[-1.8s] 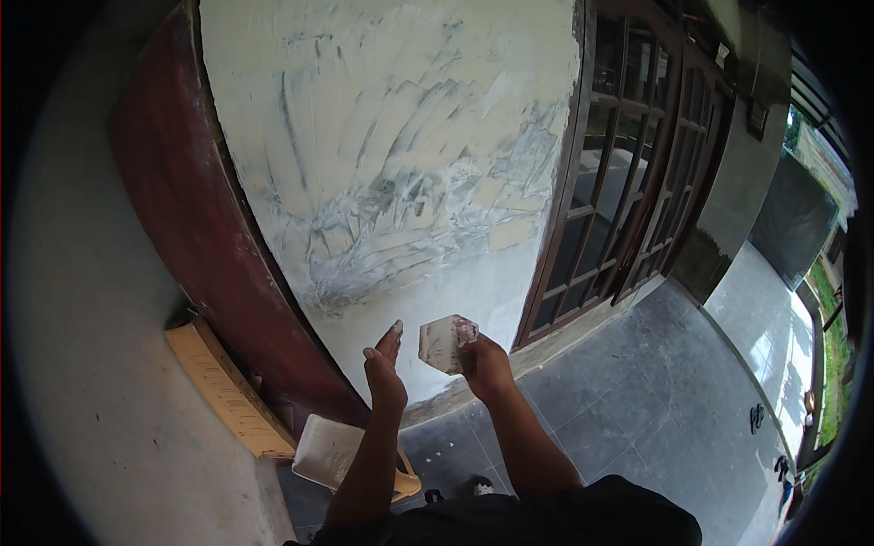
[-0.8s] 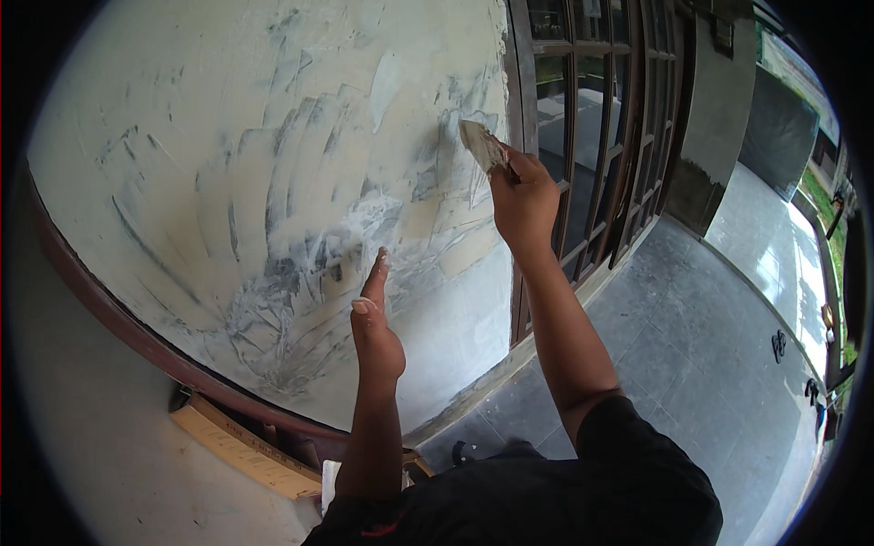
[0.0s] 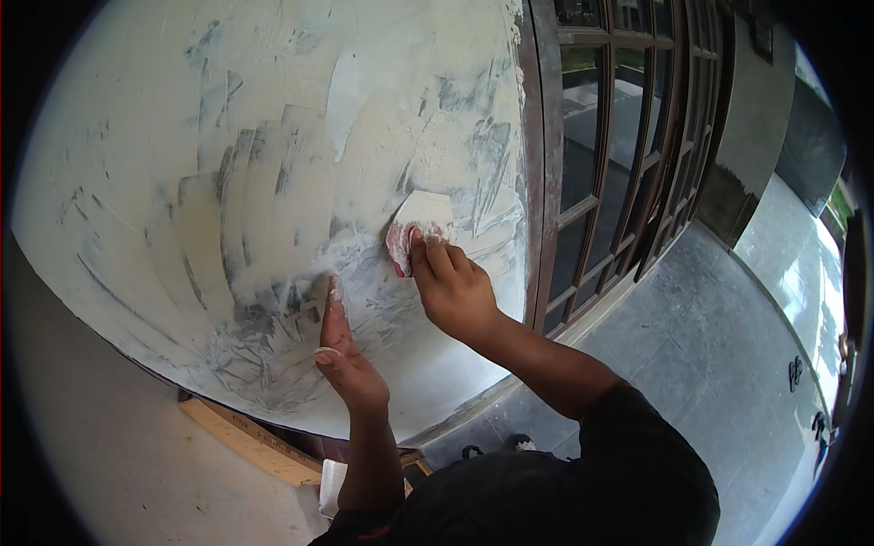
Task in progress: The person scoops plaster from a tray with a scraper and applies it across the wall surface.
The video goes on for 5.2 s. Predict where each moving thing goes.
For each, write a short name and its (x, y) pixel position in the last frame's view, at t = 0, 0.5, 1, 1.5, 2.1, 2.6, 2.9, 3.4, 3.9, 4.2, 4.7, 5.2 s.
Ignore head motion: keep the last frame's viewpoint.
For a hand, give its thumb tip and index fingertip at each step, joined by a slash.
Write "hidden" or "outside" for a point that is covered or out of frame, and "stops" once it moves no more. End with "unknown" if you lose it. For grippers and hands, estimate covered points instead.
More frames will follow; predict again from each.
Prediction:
red plaster-covered scraper: (418, 229) (392, 282) (396, 296) (411, 293) (399, 322) (424, 276) (486, 156) (484, 285) (498, 222) (495, 194) (487, 181) (487, 140)
left hand: (307, 353)/(332, 291) (321, 359)/(337, 299) (309, 371)/(324, 310) (314, 369)/(325, 313) (324, 368)/(335, 309) (323, 367)/(330, 308) (339, 359)/(347, 299) (351, 352)/(358, 297) (345, 362)/(343, 305) (357, 360)/(346, 305) (346, 389)/(333, 333) (301, 415)/(303, 360)
right hand: (432, 269)/(422, 234) (411, 319)/(395, 283) (417, 323)/(401, 290) (428, 327)/(417, 289) (420, 354)/(410, 316) (439, 311)/(437, 277) (475, 189)/(495, 158) (501, 281)/(490, 267) (514, 249)/(517, 220) (518, 221)/(513, 190) (517, 201)/(507, 171) (502, 184)/(501, 150)

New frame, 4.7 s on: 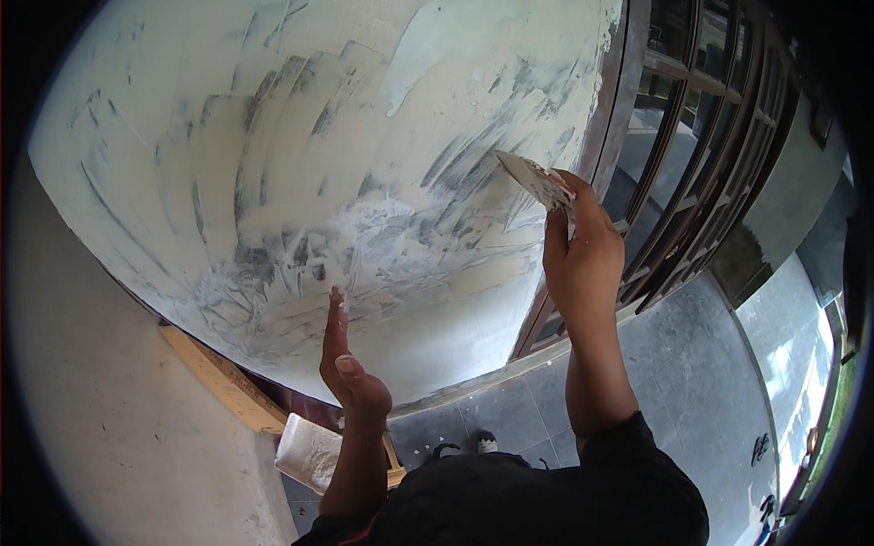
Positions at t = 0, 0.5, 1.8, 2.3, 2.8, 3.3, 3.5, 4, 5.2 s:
red plaster-covered scraper: (537, 182) (551, 140) (429, 269) (438, 272) (508, 208) (511, 223) (461, 282) (458, 287) (549, 251)
left hand: (336, 361)/(334, 297) (281, 377)/(295, 317) (305, 365)/(313, 323) (317, 365)/(321, 326) (344, 360)/(345, 317) (341, 356)/(340, 315) (349, 351)/(346, 310) (348, 355)/(345, 313) (359, 350)/(349, 315)
right hand: (561, 211)/(561, 178) (554, 190)/(564, 156) (438, 310)/(443, 273) (433, 310)/(441, 277) (497, 241)/(514, 211) (508, 249)/(529, 221) (466, 318)/(475, 286) (463, 317)/(473, 287) (540, 278)/(551, 256)

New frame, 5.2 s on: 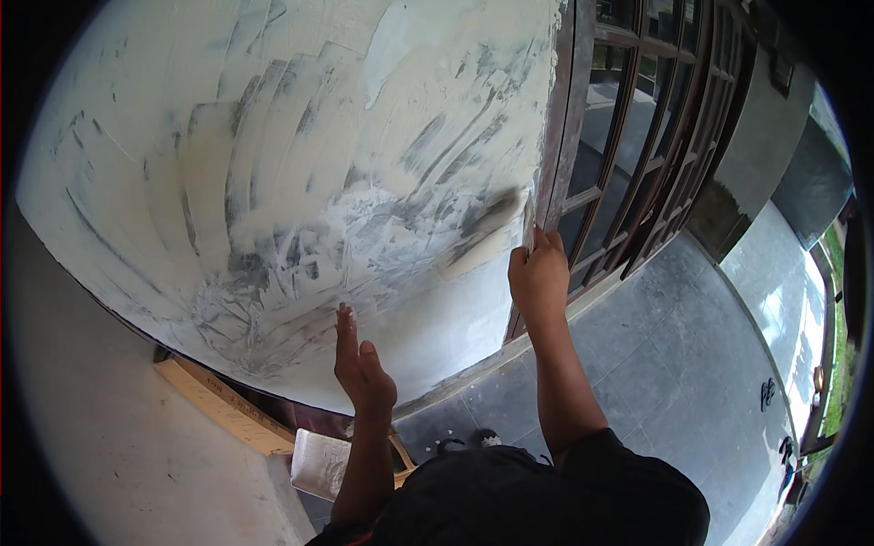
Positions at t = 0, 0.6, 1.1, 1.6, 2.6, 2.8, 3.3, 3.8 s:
red plaster-covered scraper: (530, 222) (494, 252) (510, 234) (494, 226) (432, 296) (452, 310) (431, 384) (393, 472)
left hand: (363, 344)/(348, 312) (368, 345)/(353, 307) (360, 349)/(345, 314) (357, 347)/(340, 311) (338, 348)/(320, 313) (349, 354)/(336, 321) (359, 450)/(368, 439) (349, 522)/(366, 517)
right hand: (526, 249)/(533, 227) (493, 280)/(500, 253) (503, 261)/(516, 239) (491, 252)/(500, 231) (439, 318)/(438, 304) (465, 323)/(448, 317) (440, 388)/(436, 393) (403, 477)/(396, 473)

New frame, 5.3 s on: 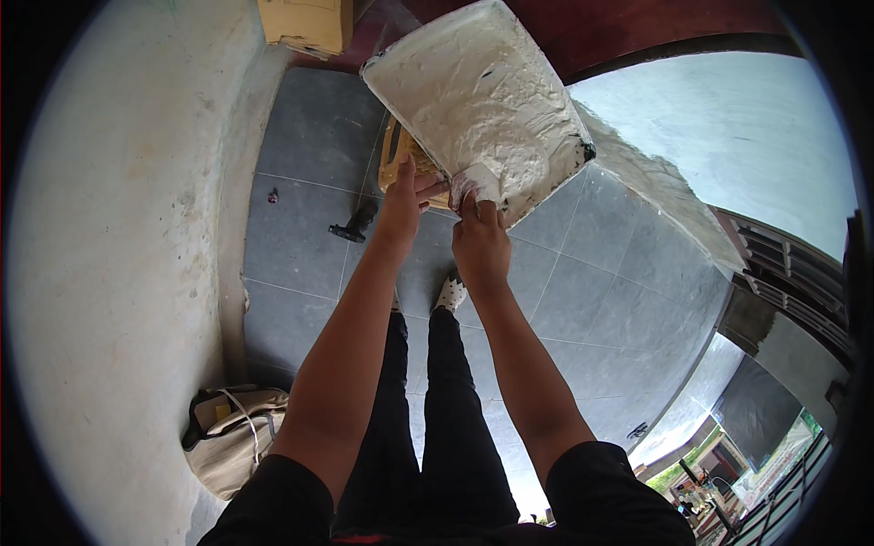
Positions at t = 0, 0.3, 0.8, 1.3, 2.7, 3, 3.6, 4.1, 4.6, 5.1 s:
red plaster-covered scraper: (474, 188) (471, 202) (489, 239) (500, 210) (500, 192) (496, 199) (503, 194) (484, 190) (482, 188) (480, 179)
left hand: (402, 153)/(439, 175) (398, 150)/(440, 174) (392, 157)/(437, 176) (400, 180)/(445, 187) (402, 194)/(443, 191) (404, 196)/(443, 192) (412, 199)/(447, 194) (415, 199)/(446, 195) unknown
right hand: (464, 225)/(469, 195) (463, 240)/(466, 209) (497, 283)/(491, 252) (521, 219)/(516, 206) (523, 197)/(523, 194) (526, 196)/(529, 198) (525, 197)/(524, 202) (509, 184)/(508, 187) (502, 180)/(503, 182) (502, 167)/(503, 173)

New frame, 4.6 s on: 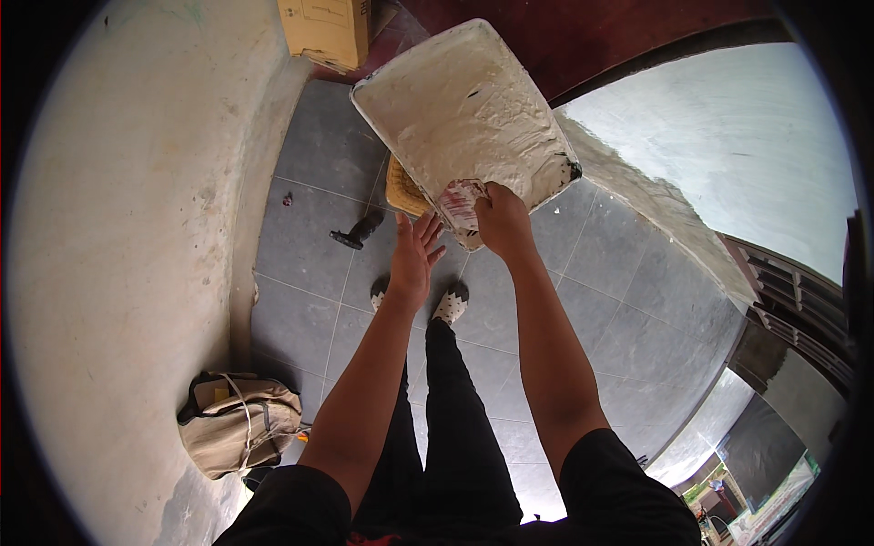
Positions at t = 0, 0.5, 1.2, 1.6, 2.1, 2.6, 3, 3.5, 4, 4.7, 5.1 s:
red plaster-covered scraper: (463, 205) (463, 196) (497, 205) (503, 212) (504, 215) (612, 225) (765, 244) (831, 223) (834, 217) (831, 248) (828, 243)
right hand: (482, 197)/(485, 200) (483, 185)/(486, 191) (523, 206)/(508, 197) (525, 214)/(514, 205) (524, 223)/(514, 212) (618, 253)/(613, 227) (754, 276)/(760, 258) (824, 237)/(823, 230) (833, 217)/(828, 202) (826, 236)/(823, 237) (825, 232)/(824, 236)

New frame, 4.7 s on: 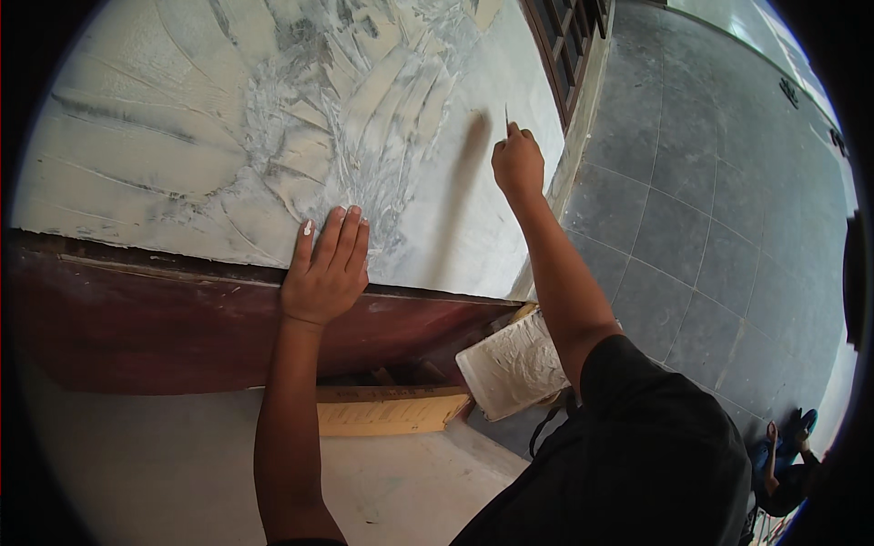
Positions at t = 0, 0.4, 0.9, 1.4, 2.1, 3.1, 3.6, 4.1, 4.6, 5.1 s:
red plaster-covered scraper: (508, 121) (507, 132) (482, 116) (437, 155) (496, 149) (473, 129) (459, 156) (450, 148) (481, 286) (524, 297)
right hand: (505, 143)/(507, 137) (503, 152)/(505, 134) (486, 137)/(487, 122) (441, 178)/(449, 150) (500, 170)/(499, 154) (475, 157)/(482, 141) (463, 181)/(469, 161) (456, 176)/(463, 151) (496, 293)/(483, 292) (533, 301)/(526, 301)

